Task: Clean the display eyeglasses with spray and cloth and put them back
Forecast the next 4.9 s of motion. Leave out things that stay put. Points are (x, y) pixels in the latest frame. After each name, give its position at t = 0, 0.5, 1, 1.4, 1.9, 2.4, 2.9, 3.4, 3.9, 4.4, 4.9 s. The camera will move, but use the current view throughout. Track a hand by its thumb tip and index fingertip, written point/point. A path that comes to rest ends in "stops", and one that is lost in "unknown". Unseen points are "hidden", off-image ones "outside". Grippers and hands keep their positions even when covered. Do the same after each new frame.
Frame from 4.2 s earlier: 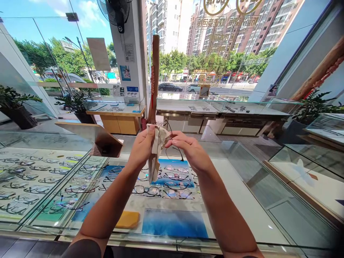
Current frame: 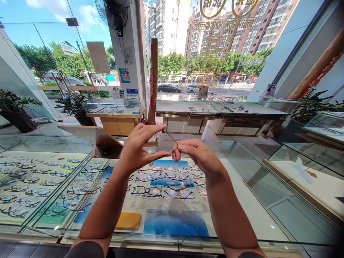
thin metal-rimmed eyeglasses: (173, 144) (168, 129) (168, 127) (168, 125) (169, 125) (170, 125) (170, 125) (168, 126) (169, 125) (168, 125) (171, 126)
beige cleaning cloth: (140, 144) (135, 138) (139, 137) (140, 136) (139, 136) (141, 135) (142, 134) (142, 137) (142, 135) (141, 137) (141, 138)
left hand: (170, 155)/(168, 127) (161, 138)/(141, 117) (162, 136)/(144, 118) (162, 134)/(148, 116) (160, 132)/(146, 117) (160, 131)/(148, 119) (159, 132)/(147, 118) (163, 135)/(145, 121) (160, 132)/(147, 117) (160, 132)/(145, 119) (161, 131)/(150, 120)
right hand: (177, 146)/(178, 161) (180, 143)/(194, 122) (180, 138)/(191, 122) (182, 135)/(189, 121) (183, 135)/(191, 122) (184, 135)/(192, 121) (184, 136)/(192, 117) (181, 136)/(188, 117) (182, 135)/(191, 118) (182, 135)/(188, 120) (183, 136)/(192, 120)

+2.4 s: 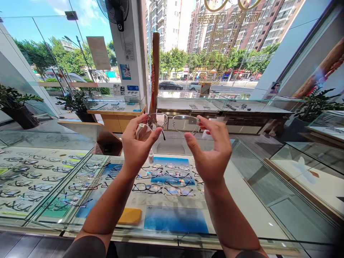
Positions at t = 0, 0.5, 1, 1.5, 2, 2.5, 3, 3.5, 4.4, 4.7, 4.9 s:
beige cleaning cloth: (142, 132) (143, 132) (143, 134) (143, 132) (142, 134) (142, 135) (144, 137) (143, 132) (148, 137) (147, 136) (146, 134)
left hand: (161, 129)/(150, 116) (160, 129)/(148, 115) (165, 133)/(146, 118) (162, 129)/(149, 114) (162, 129)/(147, 116) (162, 128)/(151, 117) (165, 132)/(145, 117) (162, 127)/(146, 111) (168, 134)/(148, 117) (167, 132)/(150, 118) (166, 130)/(150, 117)
right hand: (186, 133)/(195, 118) (187, 133)/(195, 114) (183, 133)/(190, 114) (184, 132)/(193, 115) (184, 132)/(191, 117) (185, 134)/(195, 117) (186, 132)/(193, 111) (186, 135)/(193, 112) (201, 123)/(193, 120) (201, 123)/(193, 123) (199, 124)/(192, 123)

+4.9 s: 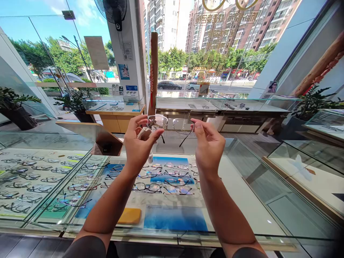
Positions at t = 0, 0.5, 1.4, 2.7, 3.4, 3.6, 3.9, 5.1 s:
thin metal-rimmed eyeglasses: (170, 124) (172, 128) (174, 130) (152, 185) (183, 189) (179, 191) (153, 194) (127, 154)
beige cleaning cloth: (144, 134) (146, 137) (143, 140) (118, 195) (143, 203) (154, 213) stops
left hand: (164, 130)/(149, 117) (167, 137)/(149, 118) (168, 141)/(146, 121) (149, 194)/(137, 170) (172, 201)/(178, 199) (155, 190)/(156, 190) (151, 204)/(153, 204) (124, 157)/(125, 155)
right hand: (197, 123)/(190, 122) (199, 124)/(194, 122) (204, 122)/(195, 122) (152, 187)/(158, 192) (188, 190)/(187, 187) (180, 192)/(179, 191) (155, 199)/(154, 199) (201, 198)/(200, 195)

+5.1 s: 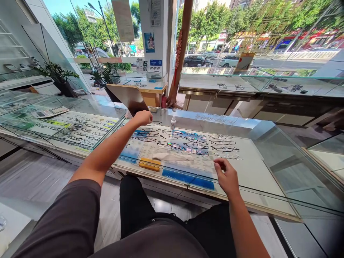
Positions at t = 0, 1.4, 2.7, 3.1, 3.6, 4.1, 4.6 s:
dark thin-framed eyeglasses: hidden hidden (114, 144) (117, 139) (154, 128) (178, 120) (185, 117)
left hand: (150, 123)/(151, 123) (115, 136)/(117, 136) (114, 144)/(113, 146) (119, 138)/(115, 140) (154, 128)/(150, 130) (177, 123)/(172, 124) (183, 121)/(180, 122)
right hand: (215, 163)/(213, 162) (218, 165)/(220, 162) (219, 166)/(221, 163) (221, 167)/(221, 163) (222, 168)/(221, 164) (218, 165)/(219, 162) (195, 150)/(193, 150)

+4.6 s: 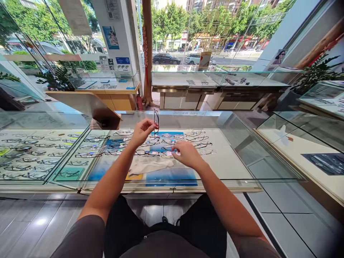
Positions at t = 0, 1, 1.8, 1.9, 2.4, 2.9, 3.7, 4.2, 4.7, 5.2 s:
dark thin-framed eyeglasses: (156, 123) (158, 127) (153, 123) (153, 123) (158, 108) (164, 97) (163, 100) (166, 98) (159, 98) (168, 102)
eyeglasses with purple-glinting lenses: (171, 153) (166, 164) stops
left hand: (157, 125)/(155, 126) (158, 128)/(156, 130) (153, 124)/(151, 126) (153, 124)/(151, 126) (158, 110)/(156, 112) (159, 100)/(158, 104) (163, 103)/(161, 107) (158, 98)/(156, 104) (158, 100)/(156, 103) (155, 105)/(156, 104)
right hand: (174, 151)/(172, 152) (173, 165)/(173, 169) (152, 150)/(151, 152) (154, 147)/(154, 150) (158, 113)/(162, 118) (176, 102)/(177, 106) (167, 102)/(172, 87) (175, 106)/(172, 83) (160, 112)/(159, 100) (161, 115)/(159, 108)

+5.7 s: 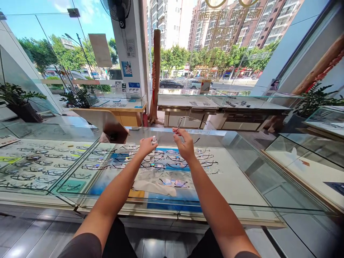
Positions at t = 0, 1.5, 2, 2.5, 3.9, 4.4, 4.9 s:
beige cleaning cloth: (154, 185) (154, 185) (154, 185) (154, 185) (151, 214) (166, 133) (163, 130)
dark thin-framed eyeglasses: (182, 129) (170, 137) (175, 135) (183, 133) (185, 136) (190, 136) (186, 126)
left hand: (159, 144)/(156, 140) (157, 138)/(152, 148) unknown
right hand: (174, 135)/(172, 130) (165, 142)/(160, 142) (172, 136)/(167, 135) (187, 140)/(181, 138) (196, 145)/(189, 144) (196, 145)/(189, 146) (194, 132)/(187, 133)

